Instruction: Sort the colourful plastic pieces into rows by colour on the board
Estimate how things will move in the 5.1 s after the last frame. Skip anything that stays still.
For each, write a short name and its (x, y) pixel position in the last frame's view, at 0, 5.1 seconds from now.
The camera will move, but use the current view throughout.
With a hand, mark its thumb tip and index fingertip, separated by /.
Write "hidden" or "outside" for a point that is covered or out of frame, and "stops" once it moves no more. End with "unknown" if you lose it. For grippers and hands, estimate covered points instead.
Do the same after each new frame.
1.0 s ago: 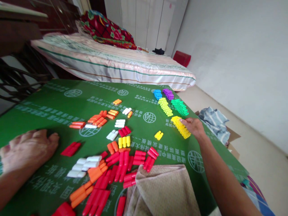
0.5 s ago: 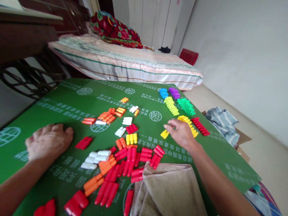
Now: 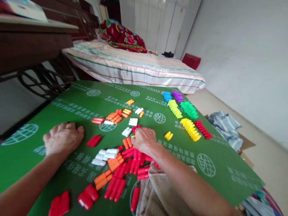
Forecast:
small yellow plastic piece: (169, 136) (191, 122)
right hand: (133, 138)/(135, 137) (192, 124)/(192, 119)

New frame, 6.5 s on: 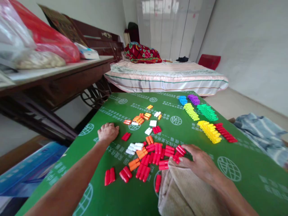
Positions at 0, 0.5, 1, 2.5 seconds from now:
left hand: (118, 126)/(113, 126) (142, 147)/(140, 137) (143, 153)/(143, 146) (138, 175)/(132, 157)
right hand: (182, 156)/(179, 147) (174, 162)/(176, 148) (173, 161)/(171, 150) (172, 164)/(169, 156)

